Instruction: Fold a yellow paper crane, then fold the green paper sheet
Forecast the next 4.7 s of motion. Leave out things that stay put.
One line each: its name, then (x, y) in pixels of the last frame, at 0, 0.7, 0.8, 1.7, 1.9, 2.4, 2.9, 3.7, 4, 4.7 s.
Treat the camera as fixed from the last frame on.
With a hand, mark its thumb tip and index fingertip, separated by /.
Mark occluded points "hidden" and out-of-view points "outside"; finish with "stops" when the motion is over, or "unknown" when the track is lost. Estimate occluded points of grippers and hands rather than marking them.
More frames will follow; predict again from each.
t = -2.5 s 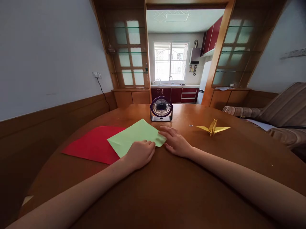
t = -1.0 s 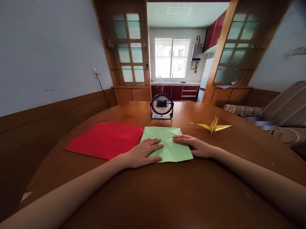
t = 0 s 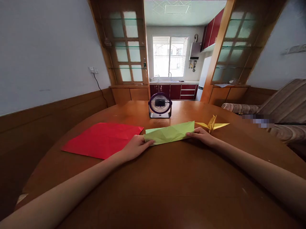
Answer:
green paper sheet: (169, 134) (168, 132) (167, 132) (167, 136) (167, 137) (167, 137) (168, 136) (165, 140) stops
left hand: (155, 141)/(151, 149) (153, 139)/(153, 139) (152, 138)/(151, 137) (152, 142)/(152, 137) (155, 142)/(158, 136) (175, 138)/(174, 131) (169, 139)/(164, 131) (163, 145)/(158, 134) (162, 144)/(158, 135) (159, 146)/(155, 135)
right hand: (186, 135)/(185, 140) (184, 134)/(186, 140) (183, 134)/(186, 139) (183, 135)/(186, 132) (182, 137)/(179, 129) (182, 139)/(176, 137) (182, 139)/(177, 137) (170, 141)/(164, 135) (162, 144)/(159, 136) (161, 149)/(163, 135)

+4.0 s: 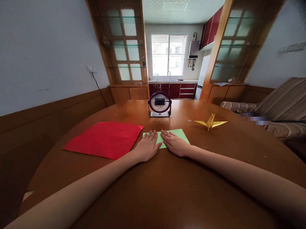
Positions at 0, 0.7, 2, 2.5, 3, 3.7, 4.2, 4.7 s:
left hand: (162, 143)/(157, 134) (159, 145)/(155, 134) (150, 150)/(152, 134) (158, 145)/(159, 134) (162, 140)/(162, 133) (155, 142)/(152, 133) (155, 144)/(148, 134) (153, 141)/(149, 130)
right hand: (162, 142)/(159, 135) (161, 147)/(162, 133) (185, 145)/(177, 133) (182, 144)/(176, 133) (167, 139)/(162, 130) (164, 142)/(164, 132) (171, 143)/(171, 132) (171, 144)/(170, 131)

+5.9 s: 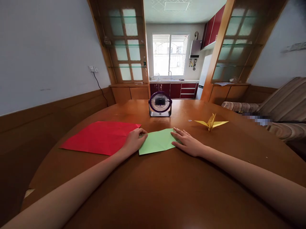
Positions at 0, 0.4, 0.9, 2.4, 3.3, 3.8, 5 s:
green paper sheet: (159, 141) (156, 131) (158, 132) (162, 141) (163, 140) (163, 145) (163, 146)
left hand: (147, 134)/(147, 135) (142, 124)/(141, 125) (158, 146)/(163, 144) (162, 151)/(163, 139) (166, 142)/(166, 135) (161, 143)/(164, 143) (161, 145)/(164, 142)
right hand: (172, 143)/(170, 133) (172, 143)/(171, 126) (182, 131)/(184, 116) (170, 148)/(166, 136) (170, 148)/(168, 134) (174, 143)/(173, 142) (174, 145)/(168, 142)

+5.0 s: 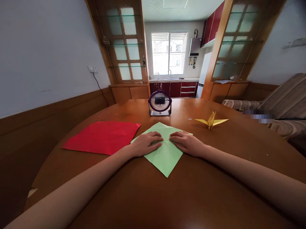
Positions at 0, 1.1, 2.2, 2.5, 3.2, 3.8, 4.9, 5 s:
left hand: (161, 144)/(165, 141) (157, 139)/(156, 132) (166, 136)/(160, 126) (165, 135)/(159, 126) (161, 136)/(160, 129) (158, 142)/(154, 132) (161, 161)/(167, 153) (161, 159)/(166, 153)
right hand: (174, 143)/(169, 141) (187, 151)/(180, 153) (181, 147)/(179, 150) (169, 138)/(165, 132) (166, 144)/(165, 131) (169, 145)/(168, 131) (180, 143)/(172, 139) (181, 148)/(173, 144)

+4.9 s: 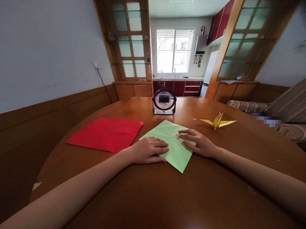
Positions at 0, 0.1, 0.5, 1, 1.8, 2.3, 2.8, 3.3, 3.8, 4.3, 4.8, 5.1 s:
left hand: (165, 161)/(171, 153) (165, 159)/(170, 153) (165, 155)/(168, 155) (167, 158)/(168, 161) (171, 151)/(167, 155) (169, 150)/(165, 153) (168, 150)/(165, 152) (168, 151)/(165, 149) (165, 153)/(166, 148) (165, 155)/(167, 148) stops
right hand: (185, 143)/(177, 139) (186, 148)/(177, 144) (188, 166)/(175, 152) (189, 156)/(183, 157) (181, 142)/(186, 148) (178, 141)/(181, 143) (178, 141)/(174, 143) stops

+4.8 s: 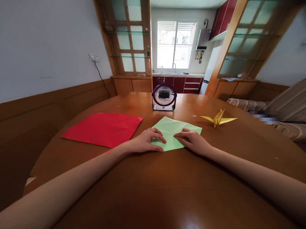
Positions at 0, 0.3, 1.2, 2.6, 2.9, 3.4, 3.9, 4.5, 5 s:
left hand: (164, 152)/(167, 145) (164, 151)/(167, 145) (167, 148)/(170, 147) (167, 151)/(173, 142) (167, 151)/(173, 146) (168, 150)/(173, 146) (175, 149)/(175, 144) (176, 149)/(177, 140) (175, 150)/(177, 140)
right hand: (178, 138)/(173, 138) (178, 138)/(173, 138) (178, 137)/(174, 138) (178, 137)/(178, 139) (178, 137)/(178, 139) (178, 137)/(178, 139) (178, 137)/(178, 140) (180, 136)/(180, 138) (187, 153)/(176, 151)

